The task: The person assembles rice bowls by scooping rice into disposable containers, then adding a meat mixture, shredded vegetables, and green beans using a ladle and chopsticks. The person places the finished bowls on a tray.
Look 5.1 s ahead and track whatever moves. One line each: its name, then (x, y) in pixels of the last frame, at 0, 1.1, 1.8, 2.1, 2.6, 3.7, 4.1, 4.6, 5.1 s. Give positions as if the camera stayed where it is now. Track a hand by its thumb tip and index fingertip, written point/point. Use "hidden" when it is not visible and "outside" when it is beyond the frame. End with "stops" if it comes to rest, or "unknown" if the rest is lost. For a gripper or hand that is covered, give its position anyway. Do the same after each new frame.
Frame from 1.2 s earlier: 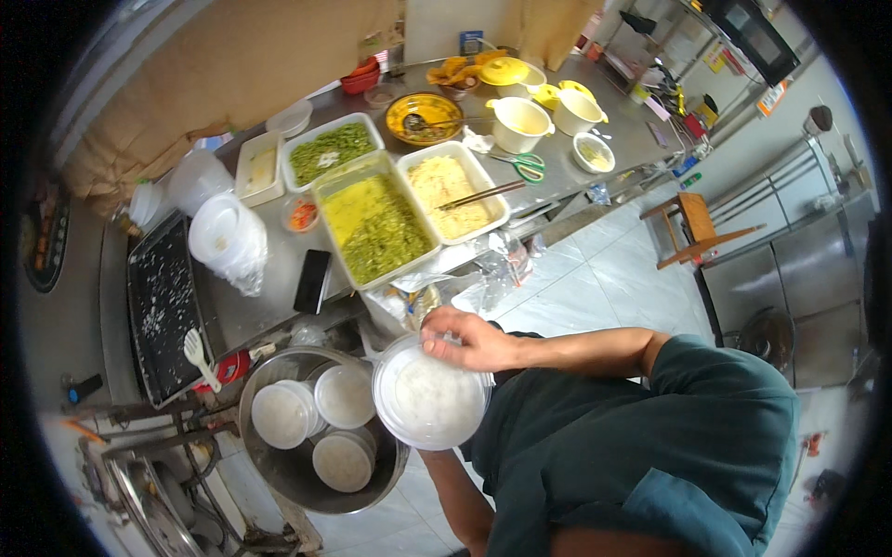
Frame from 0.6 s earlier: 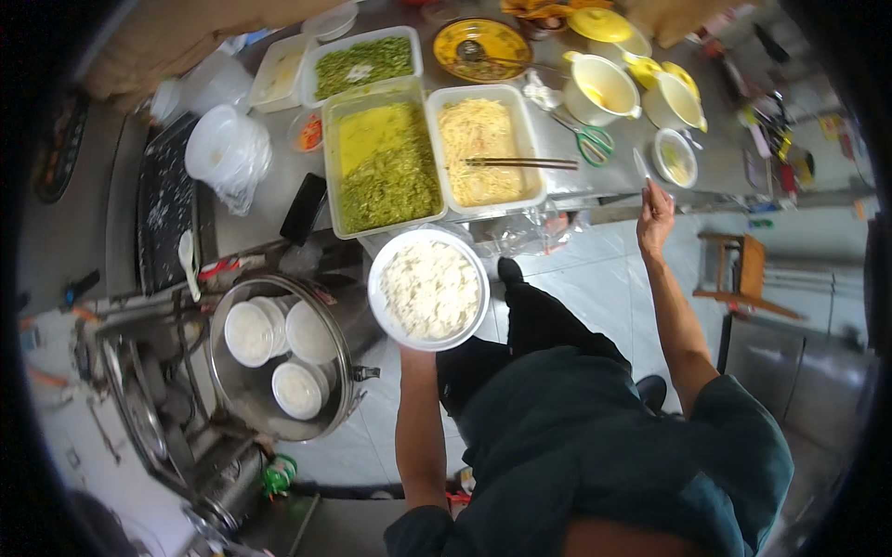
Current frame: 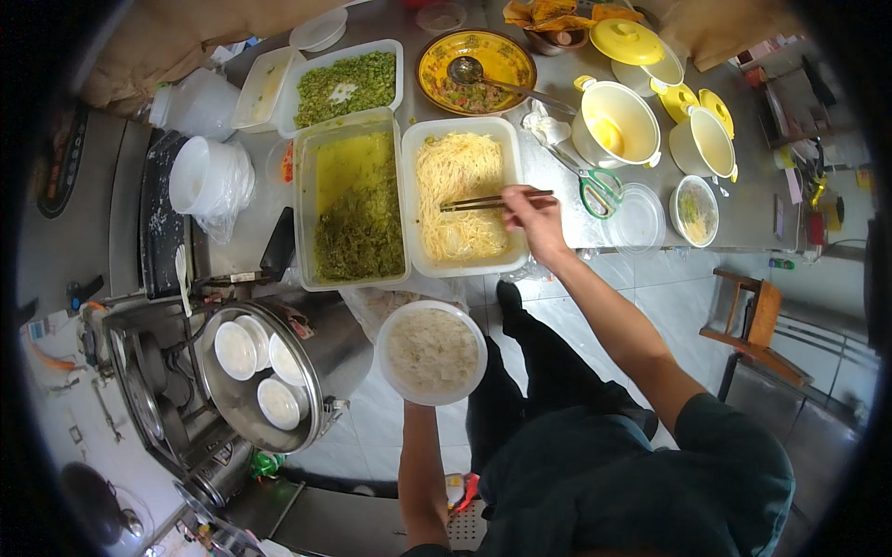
white disposable bowl of rice: (431, 352) (440, 302) (435, 303) (430, 286) (402, 260) (427, 118) (417, 126) (389, 215) (394, 242)
metal ladle: (499, 84) (495, 82) (496, 72) (497, 78) (469, 99) (464, 69) (488, 44) (498, 74) (492, 66)
pair of dark chopsticks: (495, 201) (509, 217) stops
left hand: (377, 344)/(416, 308) (366, 319)/(407, 271) (365, 315)/(400, 272) (358, 304)/(394, 259) (338, 287)/(370, 240) (361, 114)/(396, 93) (348, 132)/(381, 110) (319, 228)/(353, 192) (325, 257)/(356, 217)
right hand: (511, 197)/(507, 192) (550, 102)/(548, 106) (520, 115)/(514, 97) (529, 117)/(520, 101) (532, 102)/(515, 107) (562, 132)/(547, 112) (566, 69)/(549, 68) (546, 122)/(536, 106) (518, 103)/(517, 92)

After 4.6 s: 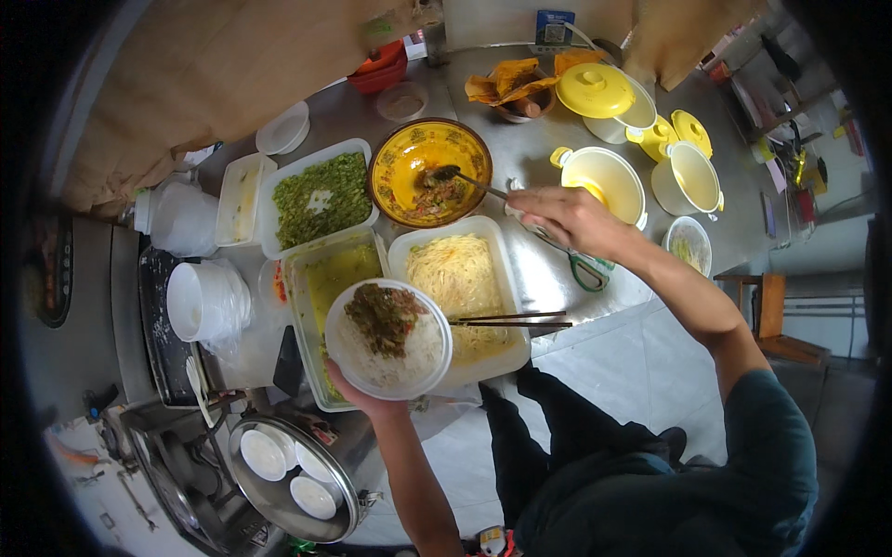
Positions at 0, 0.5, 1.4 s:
white disposable bowl of rice: (389, 338) (399, 365) (383, 291)
left hand: (325, 364)/(349, 318) (337, 391)/(358, 344) (324, 324)/(346, 281)
right hand: (528, 227)/(515, 210) (496, 207)/(494, 193) (539, 165)/(522, 171)

